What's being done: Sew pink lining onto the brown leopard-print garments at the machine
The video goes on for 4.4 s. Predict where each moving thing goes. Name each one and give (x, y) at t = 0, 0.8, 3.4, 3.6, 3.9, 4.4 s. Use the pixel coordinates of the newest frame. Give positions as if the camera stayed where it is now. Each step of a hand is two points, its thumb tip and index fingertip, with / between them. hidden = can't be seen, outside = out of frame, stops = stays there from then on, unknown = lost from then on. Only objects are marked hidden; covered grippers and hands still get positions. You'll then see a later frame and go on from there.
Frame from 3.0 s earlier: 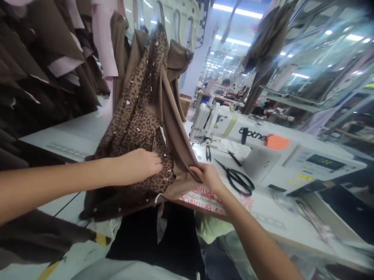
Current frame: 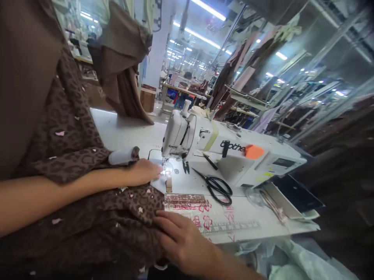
brown leopard-print garment: (93, 206) (107, 166) hidden outside stops
right hand: (159, 242)/(151, 234) (177, 192)/(172, 192) unknown

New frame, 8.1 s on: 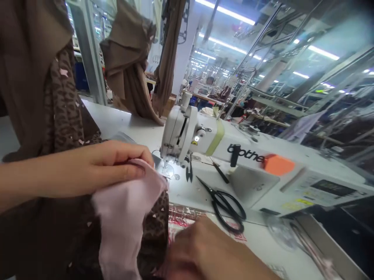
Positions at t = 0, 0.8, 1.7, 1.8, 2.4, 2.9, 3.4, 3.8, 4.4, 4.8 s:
brown leopard-print garment: (64, 222) (91, 157) (97, 154) (99, 152) (95, 155) (92, 153) (98, 153) (99, 154) (95, 156) (98, 155)
pink lining strip: (123, 222) (124, 204) (134, 213) (132, 216) (133, 218) (128, 212) (128, 211) (127, 210) (130, 218) (132, 213)
right hand: outside/(176, 275) (156, 212)/(144, 198) (169, 186)/(171, 183) (170, 181)/(174, 174) (168, 168)/(170, 178) (162, 187)/(158, 187) (162, 207)/(151, 201) (162, 206)/(151, 201) (163, 171)/(163, 174) (164, 184)/(164, 182)

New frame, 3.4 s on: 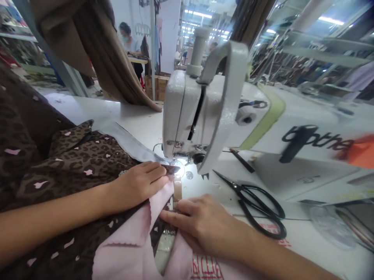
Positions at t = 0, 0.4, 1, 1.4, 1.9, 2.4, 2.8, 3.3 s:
brown leopard-print garment: (70, 171) (71, 172) (69, 176) (76, 171) (79, 169) (75, 173) (72, 170) (74, 168)
pink lining strip: (131, 245) (130, 245) (138, 253) (140, 240) (143, 243) (144, 248) (144, 249) (147, 249)
left hand: (165, 184)/(171, 183) (165, 187)/(173, 185) (162, 188)/(160, 192) (161, 187)/(165, 189) (163, 184)/(167, 184) (163, 181)/(168, 181) (159, 198)/(160, 200) (157, 204)/(155, 210)
right hand: (178, 226)/(162, 218) (178, 225)/(162, 219) (171, 176)/(171, 178) (175, 189)/(174, 187) (176, 183)/(175, 185) (175, 182)/(177, 187) (176, 176)/(176, 179) (176, 178)/(173, 180)

